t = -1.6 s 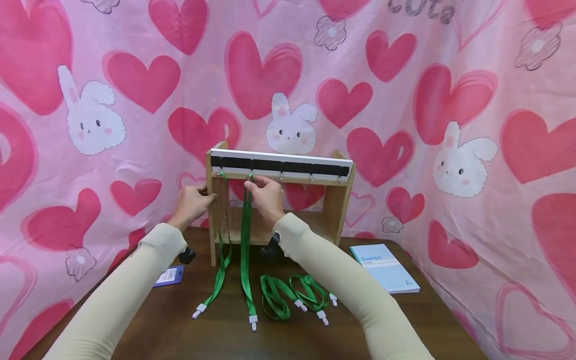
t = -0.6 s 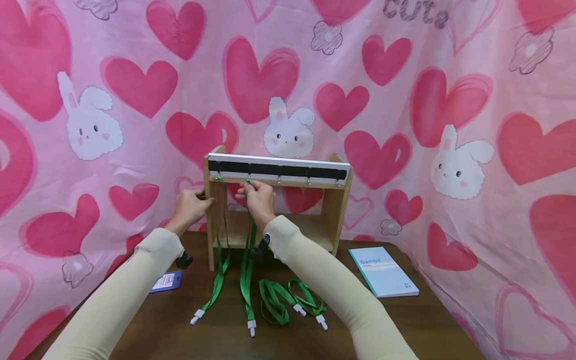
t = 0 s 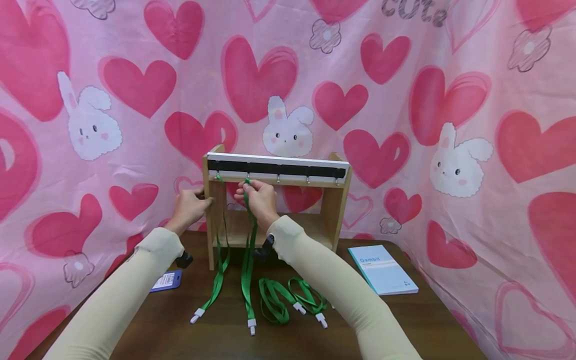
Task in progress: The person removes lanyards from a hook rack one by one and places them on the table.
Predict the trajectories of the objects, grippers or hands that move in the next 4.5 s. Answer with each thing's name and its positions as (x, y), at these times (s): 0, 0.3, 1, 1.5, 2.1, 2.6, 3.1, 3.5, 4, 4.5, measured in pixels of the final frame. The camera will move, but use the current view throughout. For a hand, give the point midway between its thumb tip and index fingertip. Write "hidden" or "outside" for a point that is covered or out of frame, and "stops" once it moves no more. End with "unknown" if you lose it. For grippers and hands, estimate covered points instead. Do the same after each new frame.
green lanyard with white clip: (248, 255) (244, 257) (238, 270) (246, 287) (251, 289) (252, 292) (251, 288) (247, 290) (243, 297) (242, 302)
right hand: (238, 185) (232, 192) (220, 228) (229, 252) (253, 248) (264, 233) (245, 232) (231, 247) (229, 261) (229, 273)

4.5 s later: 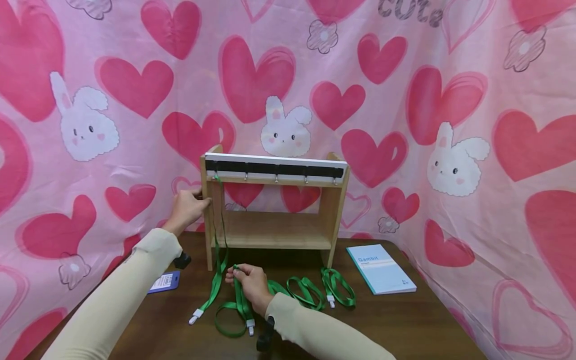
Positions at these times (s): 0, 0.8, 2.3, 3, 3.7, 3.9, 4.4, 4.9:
right hand: (228, 274) (231, 281) (236, 271) (222, 192) (217, 177) (215, 176) (211, 179) (207, 178)

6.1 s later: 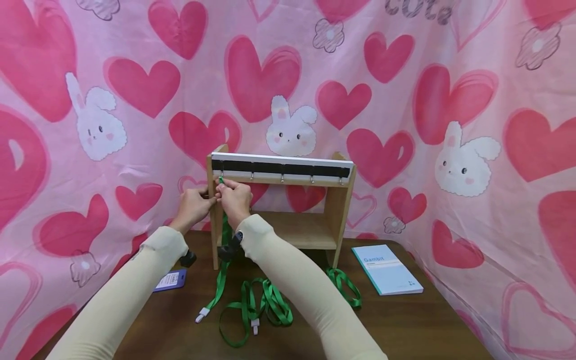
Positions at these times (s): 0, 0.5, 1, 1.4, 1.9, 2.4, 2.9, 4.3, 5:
green lanyard with white clip: (223, 260) (224, 259) (221, 255) (212, 261) (211, 274) (208, 294) stops
right hand: (216, 181) (215, 181) (207, 188) (199, 203) (197, 232) (194, 269) (206, 268) (209, 277) (214, 263)

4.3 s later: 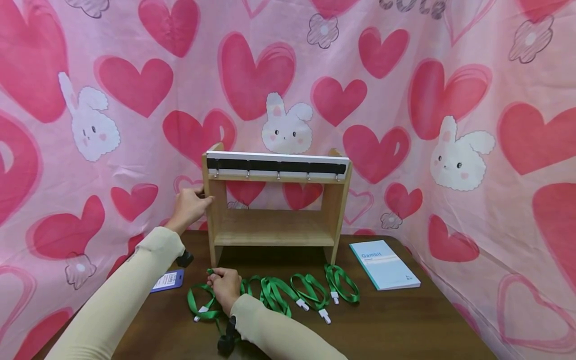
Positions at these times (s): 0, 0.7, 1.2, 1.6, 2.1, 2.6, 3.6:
right hand: (207, 277) (211, 263) (228, 249) (249, 241) (288, 228) (325, 215) (367, 208)

